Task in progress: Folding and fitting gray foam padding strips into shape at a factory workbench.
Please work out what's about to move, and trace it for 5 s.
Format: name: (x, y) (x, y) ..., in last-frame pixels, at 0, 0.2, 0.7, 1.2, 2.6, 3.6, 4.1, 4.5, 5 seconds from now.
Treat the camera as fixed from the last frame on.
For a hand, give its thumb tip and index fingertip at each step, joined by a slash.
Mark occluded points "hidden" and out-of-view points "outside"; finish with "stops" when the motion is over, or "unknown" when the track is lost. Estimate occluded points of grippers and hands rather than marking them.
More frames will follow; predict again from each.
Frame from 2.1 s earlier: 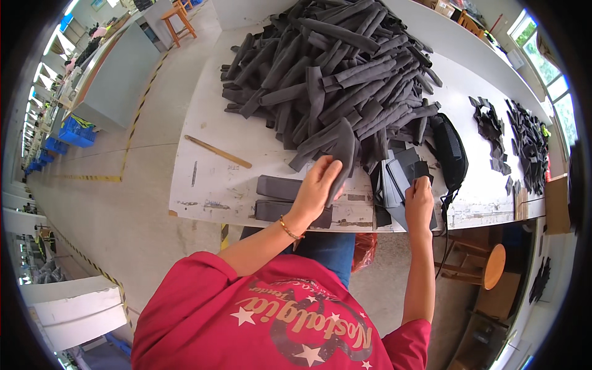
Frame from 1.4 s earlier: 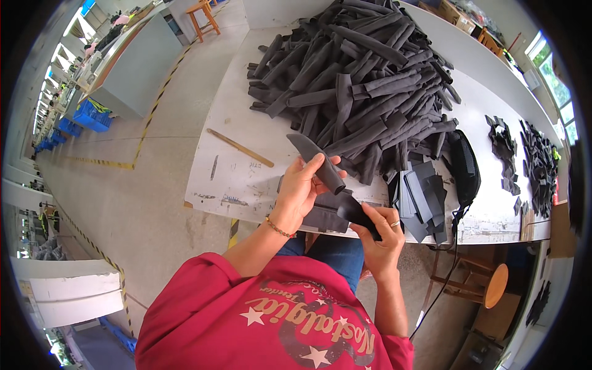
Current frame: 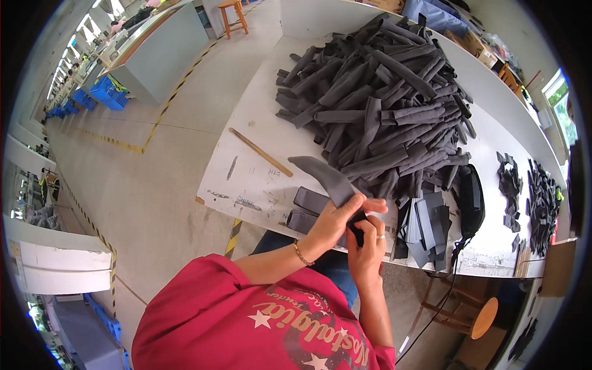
gray fabric sleeve: (330, 180) (320, 173) (330, 177) (328, 184) (323, 189) (326, 206) (338, 214) stops
gray fabric sleeve: (373, 165) (373, 165) (373, 165) (373, 165) (373, 165) (373, 165) (373, 165) (395, 173) (355, 160)
left hand: (357, 191)/(365, 204) (351, 186)/(362, 197) (356, 185)/(361, 196) (341, 176)/(352, 177) (329, 179)/(351, 179) (310, 186)/(309, 183) (327, 175)/(326, 169) (366, 170)/(367, 166) (349, 161)/(348, 157)
right hand: (349, 231)/(359, 223) (351, 231)/(359, 223) (361, 236)/(368, 232) (355, 233)/(362, 231) (360, 227)/(365, 230) (363, 210)/(368, 214) (389, 219)/(393, 221) (420, 224)/(424, 220) (435, 220)/(439, 217)

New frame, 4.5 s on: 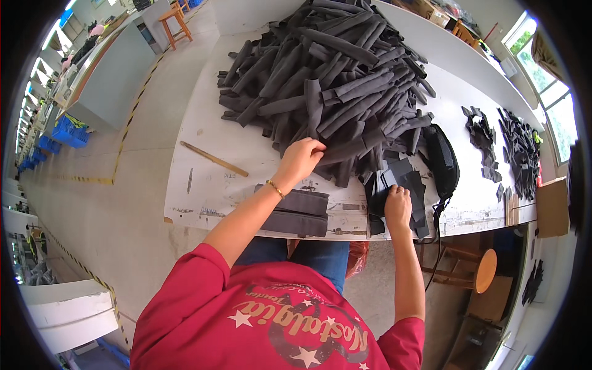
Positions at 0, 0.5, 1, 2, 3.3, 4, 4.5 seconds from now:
gray fabric sleeve: (350, 149) (299, 147) (273, 159) (279, 165) (290, 169) (277, 159) (278, 164)
flat black padding strip: (400, 178) (405, 173) (362, 187) (335, 199) (332, 194) stops
left hand: (320, 152)/(321, 147) (298, 148)/(297, 143) (280, 160)/(282, 148) (303, 174)/(302, 155) (304, 166)/(311, 160) (308, 171)/(301, 151) (314, 181)/(303, 157)
right hand: (392, 193)/(396, 189) (407, 187)/(410, 183) (358, 201)/(370, 193) (337, 211)/(338, 195) (341, 203)/(340, 190) (338, 200)/(339, 182) (338, 201)/(334, 185)

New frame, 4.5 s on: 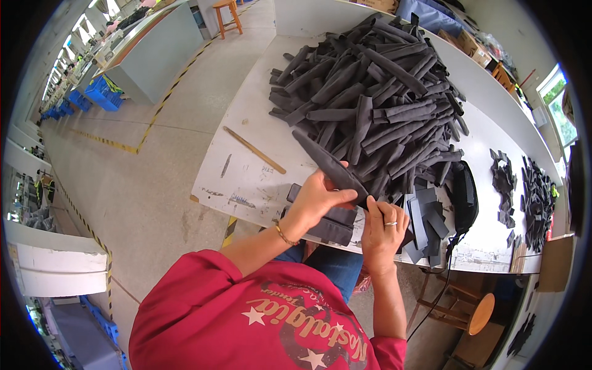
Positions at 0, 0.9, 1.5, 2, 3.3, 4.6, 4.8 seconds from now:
gray fabric sleeve: (331, 166) (318, 167) (316, 166) (312, 175) (312, 173) (322, 205) (333, 211)
flat black padding strip: (365, 203) (348, 212) (353, 212) hidden hidden hidden hidden
left hand: (353, 191)/(346, 166) (343, 181)/(357, 185) (327, 160)/(345, 159) (328, 175)/(346, 180) (319, 163)/(342, 161) (304, 186)/(303, 180) (340, 194)/(339, 188)
right hand: (371, 214)/(372, 198) (343, 222)/(350, 218) (350, 224)/(357, 220) (346, 223)/(353, 220) (353, 207)/(356, 212) (359, 214)/(365, 213) (409, 223)/(411, 225)

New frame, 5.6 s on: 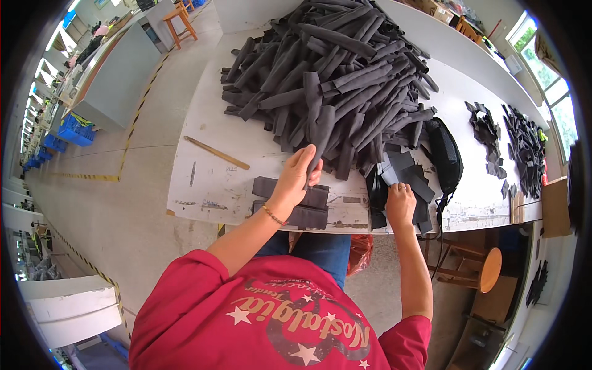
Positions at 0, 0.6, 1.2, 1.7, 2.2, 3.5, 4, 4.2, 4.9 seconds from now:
gray fabric sleeve: (320, 141) (291, 149) (280, 145) (291, 154) (298, 162) (261, 156) (265, 150) (256, 147) (264, 153)
flat black padding strip: (392, 179) (374, 181) (337, 202) (333, 203) (341, 197) (304, 193) (307, 187) (302, 188) (308, 196)
left hand: (314, 149)/(320, 156) (295, 155)/(303, 146) (279, 153)/(285, 155) (291, 161)/(298, 161) (299, 170)/(303, 164) (293, 163)/(312, 171) (298, 158)/(319, 173) (292, 159)/(313, 171) (291, 158)/(299, 163)
right hand: (392, 190)/(394, 191) (374, 193)/(381, 184) (332, 215)/(340, 204) (329, 218)/(335, 191) (338, 205)/(337, 189) (302, 198)/(303, 192) (304, 196)/(302, 191) (299, 197)/(300, 192) (308, 214)/(314, 205)

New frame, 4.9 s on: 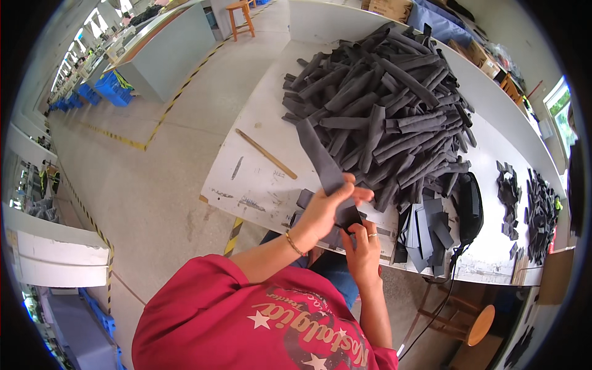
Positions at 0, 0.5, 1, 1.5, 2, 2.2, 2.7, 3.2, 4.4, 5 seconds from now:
gray fabric sleeve: (327, 169) (327, 179) (321, 176) (319, 178) (319, 180) (319, 177) (328, 185) (342, 194) (338, 220) (327, 233)
left hand: (348, 180)/(353, 187) (347, 181)/(348, 198) (342, 181)/(349, 203) (340, 186)/(349, 206) (339, 178)/(356, 189) (329, 168)/(348, 171) (339, 179)/(356, 184) (331, 173)/(335, 168) (349, 211)/(346, 213) (302, 216)/(303, 215)
right hand: (345, 235)/(354, 229) (344, 230)/(349, 229) (342, 226)/(346, 223) (339, 223)/(344, 222) (341, 213)/(349, 211) (363, 212)/(363, 214) (365, 208)/(361, 206) (364, 218)/(367, 227) (368, 227)/(372, 231) (354, 249)/(358, 252)

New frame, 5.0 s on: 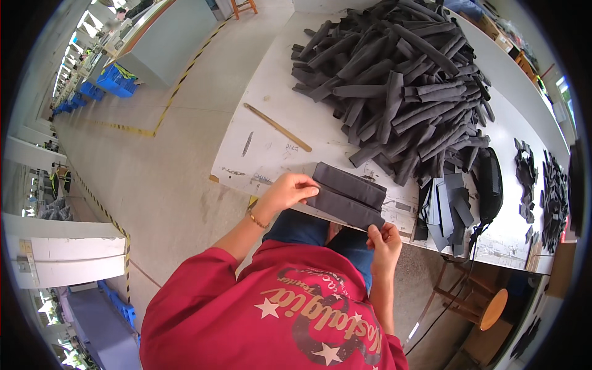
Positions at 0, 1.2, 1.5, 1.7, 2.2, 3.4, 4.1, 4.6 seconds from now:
gray fabric sleeve: (367, 154) (367, 154) (367, 154) (367, 154) (370, 129) (357, 154) (354, 151) (341, 147)
flat black padding strip: hidden hidden hidden hidden (445, 200) (382, 194) (385, 200) (370, 203)
left hand: (318, 191)/(318, 190) (356, 184)/(360, 171) (356, 179)/(359, 166) (369, 161)/(366, 152) (379, 149)/(373, 147) (359, 155)/(364, 156) (372, 165)/(377, 153) (371, 160)/(375, 168)

